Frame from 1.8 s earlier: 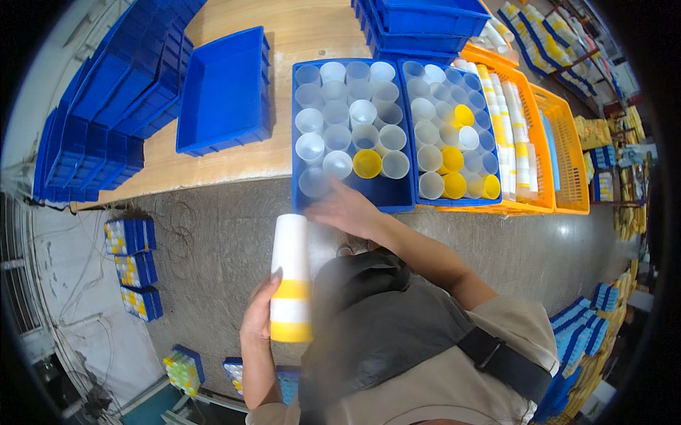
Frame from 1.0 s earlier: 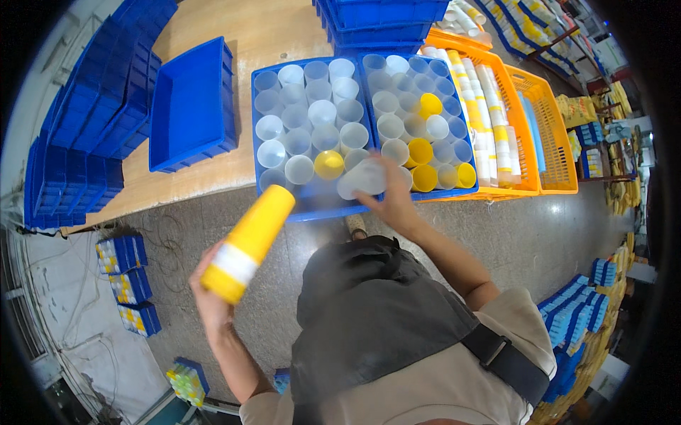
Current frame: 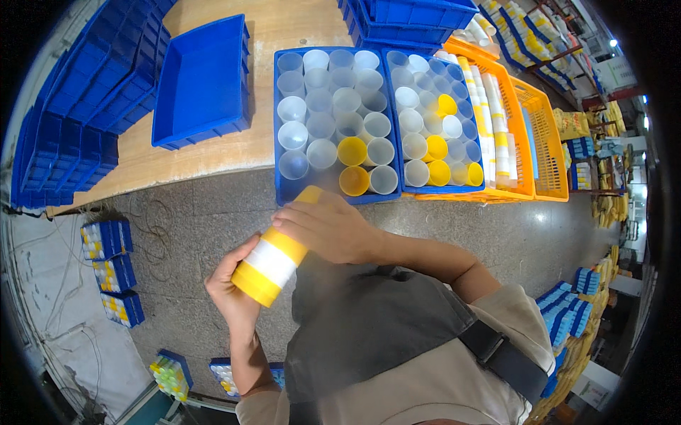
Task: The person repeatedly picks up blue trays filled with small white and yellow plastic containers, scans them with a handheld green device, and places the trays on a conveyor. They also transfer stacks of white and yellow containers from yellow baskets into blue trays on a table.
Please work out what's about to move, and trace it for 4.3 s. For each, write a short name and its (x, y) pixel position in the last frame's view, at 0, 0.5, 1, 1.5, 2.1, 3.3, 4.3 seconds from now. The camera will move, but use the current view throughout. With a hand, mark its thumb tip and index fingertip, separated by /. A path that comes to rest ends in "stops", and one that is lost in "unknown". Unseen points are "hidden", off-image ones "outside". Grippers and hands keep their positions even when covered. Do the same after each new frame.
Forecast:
short stack of white and yellow cups: (273, 255) (244, 252) (186, 266) (427, 120) (455, 103) hidden hidden
blue tray filled with cups: (336, 124) (336, 124) (336, 124) (337, 117) (321, 125) (258, 222) (83, 304)
translucent white cup: (384, 180) (384, 180) (384, 180) (383, 176) (393, 233) (294, 287) (85, 287)
yellow plastic cup: (354, 181) (354, 181) (354, 181) (354, 176) (353, 234) (322, 289) (89, 302)
yellow plastic cup: (304, 204) (312, 194) (318, 186) (323, 180) (307, 250) (336, 303) (95, 315)
translucent white cup: hidden hidden (293, 178) (293, 182) (276, 250) hidden (100, 328)
left hand: (254, 264)/(247, 245) (223, 262)/(217, 255) (168, 284)/(162, 281) (283, 141)/(268, 131) (251, 168)/(239, 164) (203, 314)/(188, 276) (91, 325)/(95, 319)
right hand: (311, 224)/(286, 205) (310, 228)/(297, 190) (296, 195)/(299, 142) (415, 141)/(437, 109) (448, 108)/(461, 99) (308, 198)/(303, 188) (70, 282)/(76, 286)

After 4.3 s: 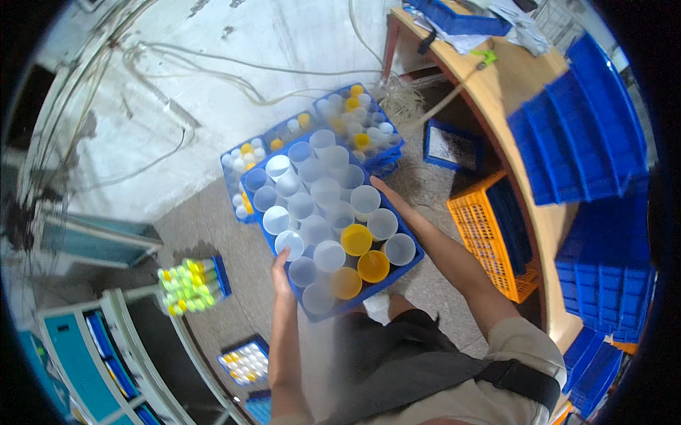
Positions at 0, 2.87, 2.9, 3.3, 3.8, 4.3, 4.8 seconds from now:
short stack of white and yellow cups: hidden (577, 402) (576, 401) (575, 401) (577, 399) (572, 393) (581, 374)
left hand: (288, 251)/(299, 246) (554, 415)/(556, 409) (559, 412)/(561, 406) (573, 399)/(574, 399) (573, 400)/(572, 404) (573, 386)/(572, 387) (584, 363)/(588, 358)
right hand: (375, 182)/(360, 190) (573, 403)/(575, 402) (572, 403)/(574, 401) (575, 400)/(576, 394) (575, 383)/(574, 375) (574, 375)/(576, 371) (541, 424)/(543, 423)

